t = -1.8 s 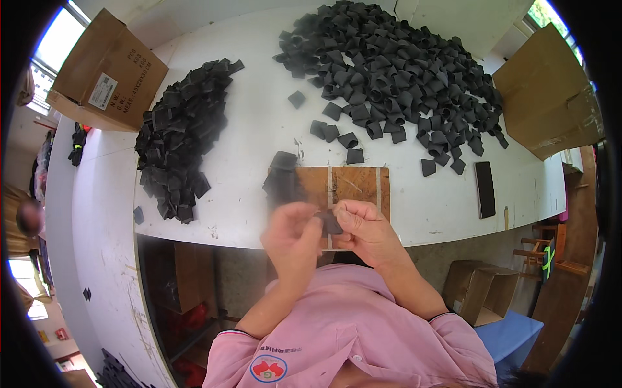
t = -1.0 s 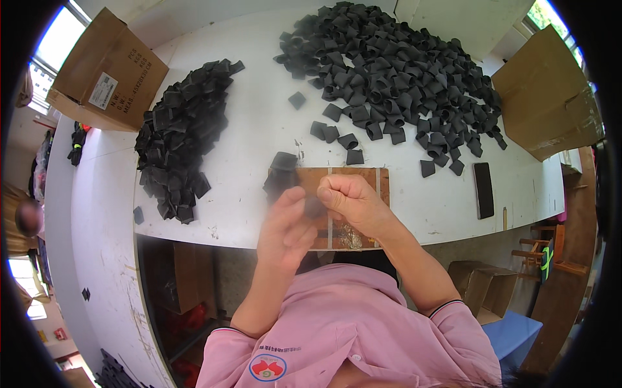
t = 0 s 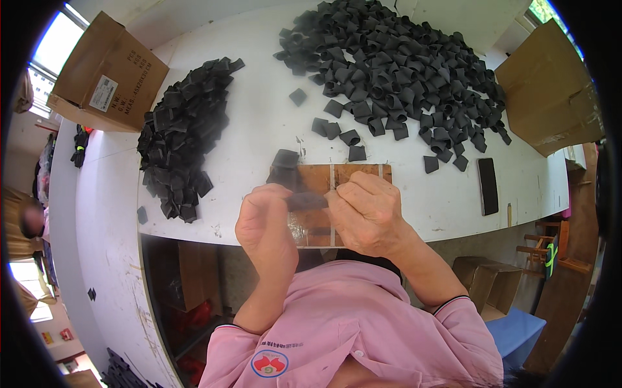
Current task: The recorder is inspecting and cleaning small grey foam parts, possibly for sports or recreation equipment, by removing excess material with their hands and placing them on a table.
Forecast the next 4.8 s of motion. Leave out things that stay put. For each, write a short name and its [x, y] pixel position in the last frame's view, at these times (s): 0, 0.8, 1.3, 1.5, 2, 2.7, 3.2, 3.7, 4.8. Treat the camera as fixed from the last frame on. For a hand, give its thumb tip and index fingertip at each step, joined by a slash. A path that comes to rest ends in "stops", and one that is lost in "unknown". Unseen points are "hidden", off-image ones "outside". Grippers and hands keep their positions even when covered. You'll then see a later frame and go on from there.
grey foam sleeve 1: [307, 202] [308, 200] [313, 197] [322, 195] [315, 193] [290, 196] hidden hidden hidden
grey foam sleeve 2: [332, 130] [332, 130] [332, 130] [332, 130] [332, 130] [352, 130] [365, 222] [303, 200] [323, 195]
left hand: [277, 199]/[280, 198] [290, 204]/[289, 202] [305, 200]/[304, 195] [315, 201]/[311, 193] [303, 199]/[301, 188] [294, 221]/[294, 214] [355, 239]/[361, 220] [291, 196]/[287, 193] [310, 195]/[315, 188]
right hand: [333, 208]/[337, 201] [323, 206]/[322, 190] [322, 202]/[324, 193] [321, 201]/[327, 193] [336, 181]/[339, 179] [355, 132]/[358, 142] [371, 206]/[368, 222] [364, 201]/[362, 222] [323, 204]/[328, 195]

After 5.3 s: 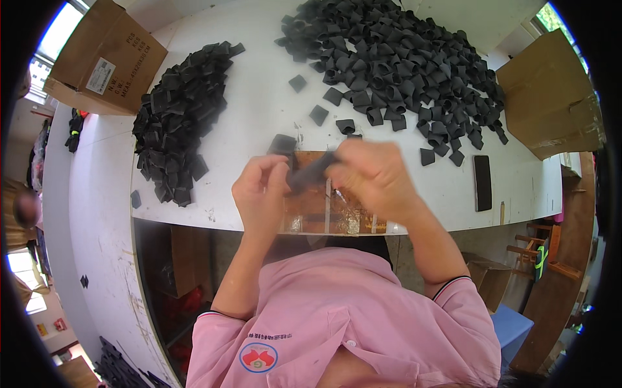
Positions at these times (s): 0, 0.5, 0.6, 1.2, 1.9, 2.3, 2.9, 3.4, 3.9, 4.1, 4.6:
grey foam sleeve 2: [311, 173] [291, 174] hidden hidden hidden hidden hidden hidden hidden hidden hidden
grey foam sleeve 3: hidden hidden [281, 170] [328, 206] [331, 209] [327, 196] [330, 207] [318, 189] [302, 184] [298, 184] [303, 188]
left hand: [283, 166]/[283, 161] [285, 173]/[282, 168] [283, 180]/[287, 173] [309, 214]/[312, 208] [314, 213]/[315, 210] [323, 208]/[322, 207] [316, 205]/[314, 194] [297, 183]/[303, 168] [280, 177]/[286, 174] [271, 181]/[281, 181] [284, 185]/[285, 189]
right hand: [337, 155]/[343, 164] [345, 190]/[340, 197] [333, 200]/[333, 209] [337, 200]/[328, 205] [337, 203]/[330, 211] [334, 208]/[337, 202] [342, 195]/[337, 204] [321, 172]/[321, 186] [311, 199]/[324, 175] [318, 188]/[324, 173] [318, 193]/[325, 182]

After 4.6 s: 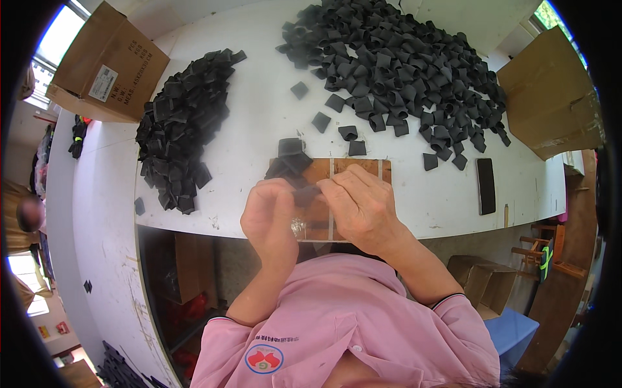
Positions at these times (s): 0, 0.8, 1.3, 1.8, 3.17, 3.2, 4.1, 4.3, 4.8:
grey foam sleeve 3: [306, 194] [292, 187] hidden hidden hidden hidden hidden hidden hidden
grey foam sleeve 4: [290, 146] [288, 150] [307, 172] [332, 200] [329, 210] [327, 212] [330, 189] stops
left hand: [287, 192]/[289, 195] [276, 147]/[276, 144] [313, 206]/[312, 206] [328, 215]/[325, 203] [324, 218]/[323, 206] [319, 213]/[317, 202] [315, 191]/[310, 166] [316, 189]/[317, 179] [312, 189]/[317, 182]
right hand: [322, 199]/[329, 188] [348, 198]/[344, 203] [330, 214]/[328, 220] [345, 190]/[338, 195] [341, 208]/[340, 209] [340, 209]/[339, 212] [337, 187]/[346, 179] [326, 203]/[336, 185] [323, 202]/[327, 188]

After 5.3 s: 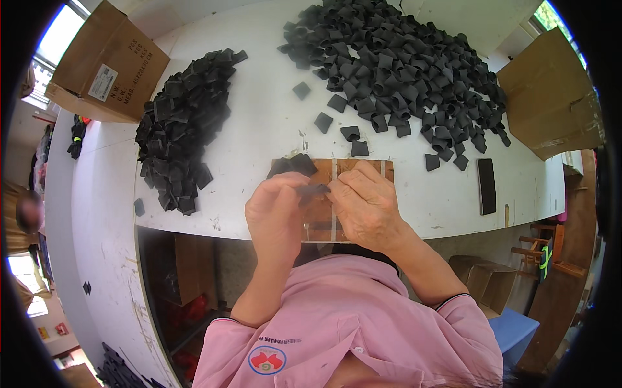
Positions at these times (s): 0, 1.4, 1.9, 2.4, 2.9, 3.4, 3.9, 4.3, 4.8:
grey foam sleeve 4: [312, 192] [339, 204] [349, 193] hidden hidden hidden hidden hidden hidden
grey foam sleeve 5: hidden hidden hidden [306, 169] [303, 163] [335, 214] [340, 214] [336, 208] [333, 213]
left hand: [285, 189]/[294, 185] [330, 219]/[326, 218] [315, 208]/[312, 206] [294, 167]/[295, 157] [298, 174]/[297, 169] [315, 220]/[318, 213] [334, 226]/[331, 224] [327, 214]/[323, 209] [314, 210]/[315, 199]
right hand: [334, 200]/[335, 188] [352, 219]/[361, 212] [373, 183]/[372, 177] [358, 202]/[357, 199] [350, 214]/[349, 211] [338, 209]/[330, 211] [339, 221]/[344, 209] [342, 215]/[344, 209] [340, 201]/[343, 219]

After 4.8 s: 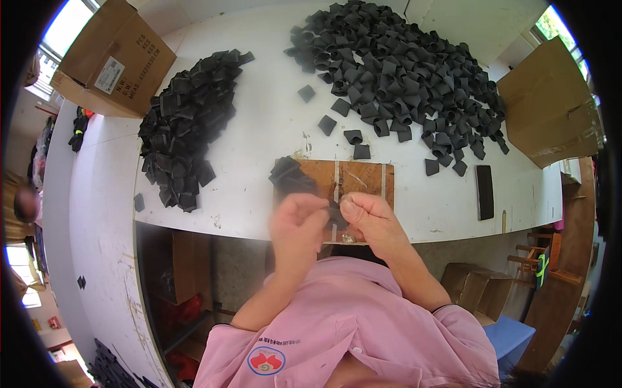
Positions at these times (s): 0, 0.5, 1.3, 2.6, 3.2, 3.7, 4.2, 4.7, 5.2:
grey foam sleeve 5: [336, 213] [330, 194] [340, 184] [315, 191] [316, 186] hidden hidden hidden hidden
grey foam sleeve 6: hidden hidden hidden hidden hidden [286, 180] [327, 221] [334, 217] [327, 208]
left hand: [317, 210]/[319, 199] [316, 188]/[309, 165] [331, 192]/[336, 180] [303, 195]/[303, 191] [307, 187]/[307, 189] [295, 198]/[296, 186] [307, 212]/[306, 202] [326, 218]/[325, 218] [323, 212]/[319, 213]
right hand: [344, 201]/[346, 219] [334, 177]/[340, 175] [337, 191]/[344, 177] [331, 196]/[336, 185] [336, 182]/[346, 181] [346, 208]/[343, 211] [326, 228]/[334, 221] [332, 232]/[343, 217] [335, 217]/[338, 208]

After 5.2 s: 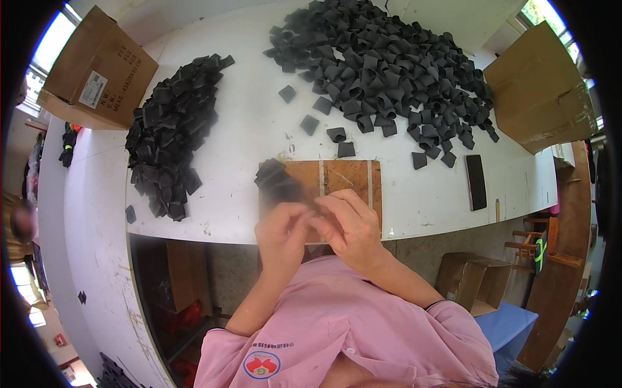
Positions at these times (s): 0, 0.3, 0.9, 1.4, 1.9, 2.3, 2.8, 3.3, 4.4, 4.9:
grey foam sleeve 6: [311, 209] [313, 210] [311, 211] [317, 212] [310, 198] [298, 191] [297, 195] [286, 185] hidden hidden
grey foam sleeve 7: hidden hidden hidden hidden hidden hidden hidden [352, 111] [333, 172] [321, 203]
left hand: [308, 214]/[304, 214] [309, 217]/[306, 216] [303, 212]/[302, 209] [301, 209]/[299, 201] [292, 194]/[289, 177] [278, 187]/[284, 184] [276, 194]/[282, 192] [275, 197]/[280, 197] [297, 196]/[289, 171] [304, 198]/[307, 197]
right hand: [319, 218]/[321, 209] [322, 211]/[323, 208] [318, 212]/[320, 205] [328, 204]/[324, 217] [315, 185]/[316, 188] [307, 205]/[318, 185] [317, 200]/[322, 195] [352, 117]/[358, 116] [358, 185]/[356, 172] [343, 215]/[348, 200]

